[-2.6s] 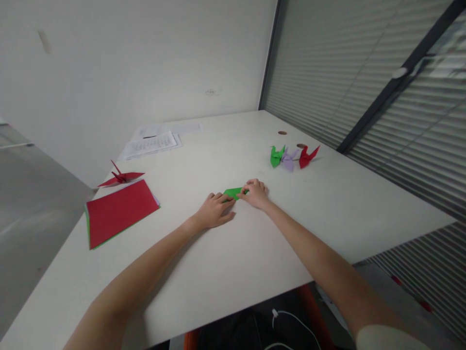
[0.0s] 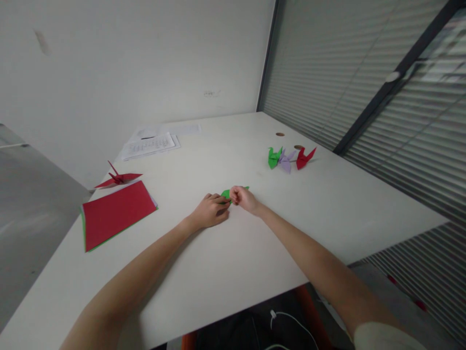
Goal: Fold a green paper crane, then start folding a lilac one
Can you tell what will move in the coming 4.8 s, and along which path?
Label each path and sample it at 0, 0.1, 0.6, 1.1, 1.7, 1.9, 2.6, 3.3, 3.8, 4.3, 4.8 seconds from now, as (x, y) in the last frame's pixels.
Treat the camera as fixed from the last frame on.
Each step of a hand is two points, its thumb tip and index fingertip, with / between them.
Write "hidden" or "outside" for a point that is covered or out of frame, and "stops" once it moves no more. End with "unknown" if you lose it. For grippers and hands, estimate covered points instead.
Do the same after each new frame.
left hand: (228, 213)/(231, 210) (228, 213)/(230, 210) (228, 213)/(230, 210) (228, 213)/(232, 207) (231, 212)/(229, 201) (230, 210)/(229, 202) (225, 210)/(226, 206) (223, 204)/(223, 204) stops
right hand: (233, 189)/(236, 197) (230, 193)/(233, 201) (234, 190)/(238, 199) (235, 187)/(231, 194) (232, 193)/(230, 197) (235, 196)/(228, 195) (229, 207)/(223, 204) (228, 207)/(224, 203) (226, 200)/(228, 201) (227, 198)/(229, 199) (228, 198)/(232, 198)

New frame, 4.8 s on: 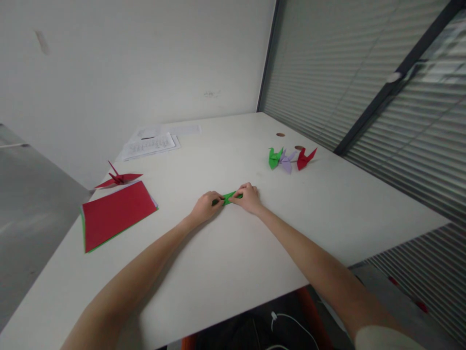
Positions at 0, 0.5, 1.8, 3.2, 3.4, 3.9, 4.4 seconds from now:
left hand: (223, 202)/(223, 205) (223, 202)/(222, 206) (223, 202)/(221, 206) (216, 207)/(215, 203) (218, 206)/(216, 203) (238, 219)/(232, 207) (238, 216)/(230, 208)

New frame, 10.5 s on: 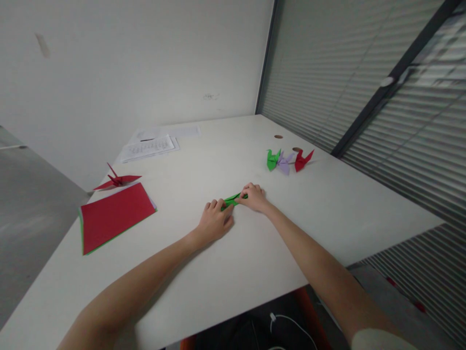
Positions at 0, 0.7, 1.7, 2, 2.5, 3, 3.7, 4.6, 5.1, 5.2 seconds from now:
left hand: (232, 216)/(234, 208) (229, 215)/(228, 217) (233, 218)/(233, 212) stops

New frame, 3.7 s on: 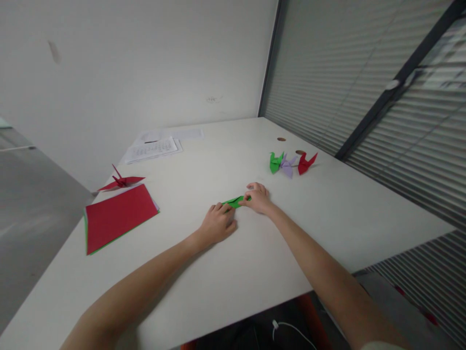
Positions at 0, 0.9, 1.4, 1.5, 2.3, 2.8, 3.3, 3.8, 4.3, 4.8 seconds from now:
right hand: (238, 201)/(245, 203) (241, 197)/(246, 199) (242, 201)/(245, 199) (242, 197)/(240, 196) (235, 206)/(232, 207) stops

